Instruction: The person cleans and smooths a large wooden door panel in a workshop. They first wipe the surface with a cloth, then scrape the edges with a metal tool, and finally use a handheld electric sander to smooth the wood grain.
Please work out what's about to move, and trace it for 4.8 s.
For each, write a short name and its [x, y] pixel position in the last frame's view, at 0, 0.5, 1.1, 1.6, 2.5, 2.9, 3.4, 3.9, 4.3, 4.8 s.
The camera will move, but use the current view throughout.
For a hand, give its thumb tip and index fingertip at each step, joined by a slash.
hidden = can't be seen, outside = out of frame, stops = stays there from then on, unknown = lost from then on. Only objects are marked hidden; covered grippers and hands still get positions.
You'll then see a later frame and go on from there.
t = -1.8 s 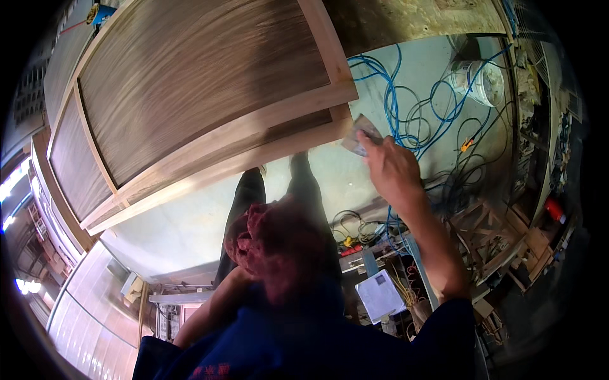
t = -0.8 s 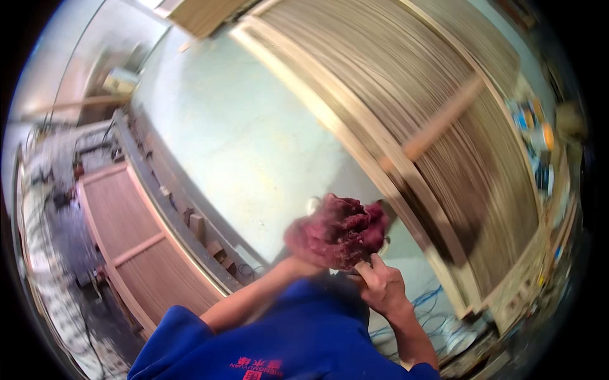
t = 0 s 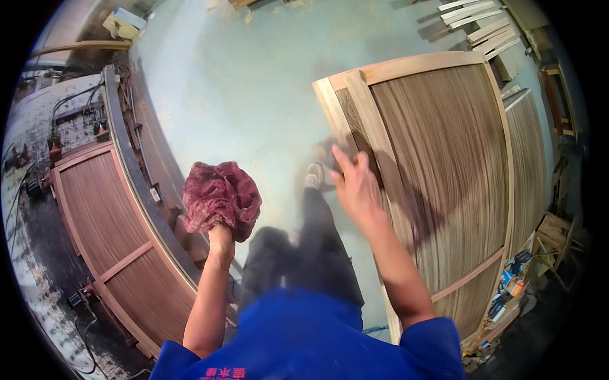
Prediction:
maroon cloth rag: [222, 198] hidden hidden [235, 191] [399, 346] [450, 360] [466, 340] stops
metal putty scraper: [330, 155] [332, 102] [330, 97] [255, 195] hidden hidden hidden hidden hidden hidden
framed wooden door panel: [457, 256] [457, 256] [457, 256] [457, 256] [457, 256] [457, 256] [457, 256] [457, 256] [450, 267] [467, 287]
right hand: [336, 176]/[339, 150] [331, 118]/[333, 99] [325, 120]/[322, 100] [279, 222]/[261, 203] [386, 356]/[402, 337] [445, 369]/[445, 369] [461, 330]/[462, 329] [495, 260]/[502, 254] [493, 248]/[496, 240] [519, 284]/[526, 267]

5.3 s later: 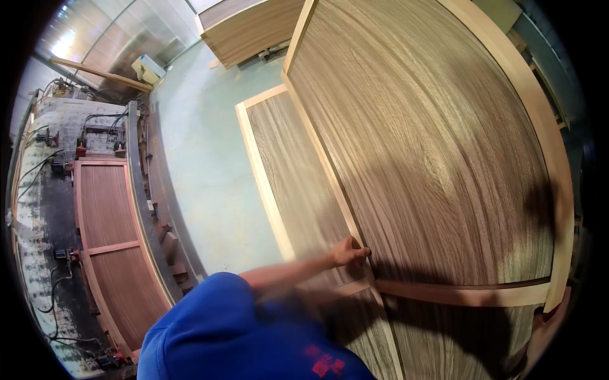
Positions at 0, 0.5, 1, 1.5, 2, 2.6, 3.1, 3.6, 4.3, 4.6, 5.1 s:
framed wooden door panel: [462, 294] [445, 309] [286, 378] [305, 278] [327, 296] [368, 280] [387, 272] [383, 293] stops
left hand: [370, 250]/[361, 260] [366, 242]/[367, 255] [148, 300]/[196, 300] [209, 261]/[223, 259] [221, 261]/[233, 258] [248, 248]/[269, 257] [268, 246]/[266, 251] [287, 319]/[283, 312] [306, 313]/[306, 310] [323, 336]/[324, 334] [317, 348]/[320, 344]

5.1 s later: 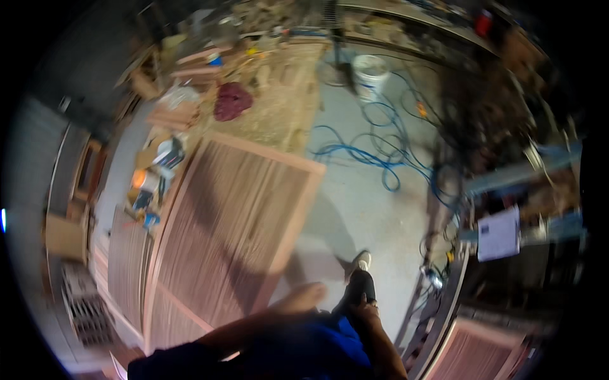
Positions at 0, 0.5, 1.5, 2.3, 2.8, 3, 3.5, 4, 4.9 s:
maroon cloth rag: [232, 101] [232, 101] [232, 113] [449, 267] [476, 323] [471, 314] [444, 308] [451, 314] [457, 313]
metal putty scraper: hidden hidden hidden [412, 292] [452, 320] [439, 341] [451, 334] [446, 345] [449, 341]
left hand: [324, 294]/[323, 290] [334, 227]/[333, 232] [377, 166]/[376, 176] [422, 254]/[412, 255] [469, 299]/[465, 297] [461, 299]/[459, 294] [438, 305]/[433, 297] [445, 310]/[444, 302] [449, 306]/[450, 302]
right hand: [348, 306]/[367, 294] [413, 262]/[415, 266] [246, 109]/[249, 109] [433, 251]/[420, 265] [445, 325]/[444, 326] [428, 344]/[436, 343] [444, 340]/[444, 339] [439, 349]/[438, 349] [442, 342]/[440, 343]

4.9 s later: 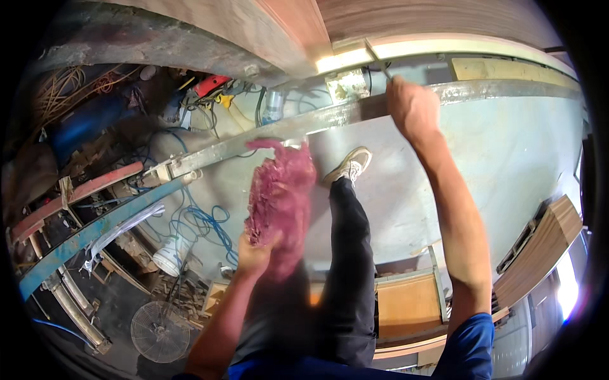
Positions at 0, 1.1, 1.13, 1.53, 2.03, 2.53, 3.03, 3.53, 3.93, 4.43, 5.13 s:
maroon cloth rag: [281, 204] [194, 172] [169, 170] [223, 213] [201, 192] [198, 211] [196, 213] [168, 222] [372, 310] [515, 172] [549, 130]
metal putty scraper: [379, 61] [324, 119] [336, 6] hidden outside [310, 240] hidden outside [533, 66] [549, 104] [549, 76]
left hand: [280, 233]/[273, 219] [194, 233]/[171, 198] [181, 233]/[160, 200] [218, 243]/[190, 204] [197, 238]/[176, 208] [166, 232]/[140, 200] [194, 239]/[152, 202] [170, 258]/[142, 214] [323, 343]/[329, 309] [520, 196]/[514, 144] [560, 164]/[549, 133]
right hand: [388, 91]/[392, 93] [377, 235]/[393, 230] [420, 219]/[410, 218] unknown

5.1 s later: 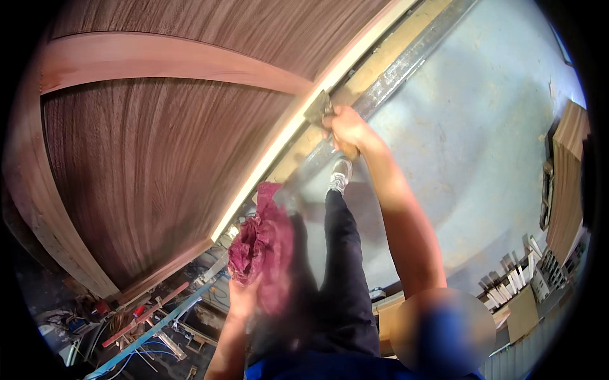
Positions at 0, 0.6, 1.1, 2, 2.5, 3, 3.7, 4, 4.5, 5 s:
maroon cloth rag: [262, 247] [254, 232] [263, 252] [244, 229] [218, 237] [229, 232] [197, 254] [181, 242] [214, 246] [218, 230]
metal putty scraper: [324, 114] [289, 255] [302, 112] [267, 269] [80, 78] [101, 59] [222, 273] [123, 152] [85, 112] [264, 258]
left hand: [262, 273]/[253, 255] [240, 244]/[237, 231] [262, 266]/[257, 251] [260, 261]/[252, 244] [213, 249]/[205, 234] [229, 257]/[218, 235] [198, 264]/[180, 246] [180, 268]/[168, 255] [214, 272]/[198, 255] [225, 258]/[211, 243]
right hand: [322, 118]/[320, 121] [309, 259]/[304, 251] [308, 128]/[309, 103] [277, 269]/[272, 256] [145, 149]/[77, 84] [171, 95]/[122, 51] [241, 286]/[253, 286] [156, 150]/[182, 172] [105, 107]/[141, 109] [276, 264]/[284, 261]

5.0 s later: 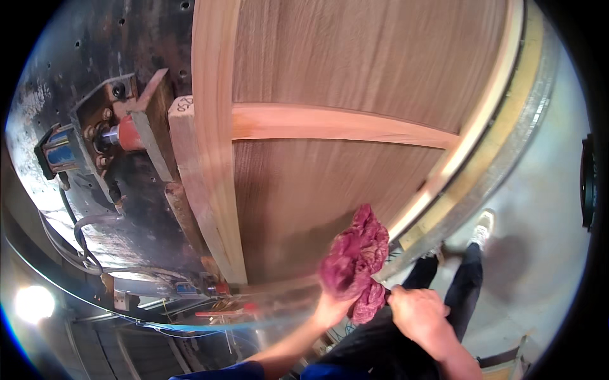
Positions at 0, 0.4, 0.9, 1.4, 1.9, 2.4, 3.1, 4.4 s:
maroon cloth rag: [356, 261] [386, 238] [564, 113] [573, 105] hidden hidden hidden hidden
metal putty scraper: [384, 293] [565, 262] hidden hidden hidden hidden hidden hidden
left hand: [353, 285]/[346, 270] [394, 256]/[377, 215] [575, 158]/[545, 109] unknown
right hand: [391, 300]/[399, 299] [556, 305]/[554, 301] unknown

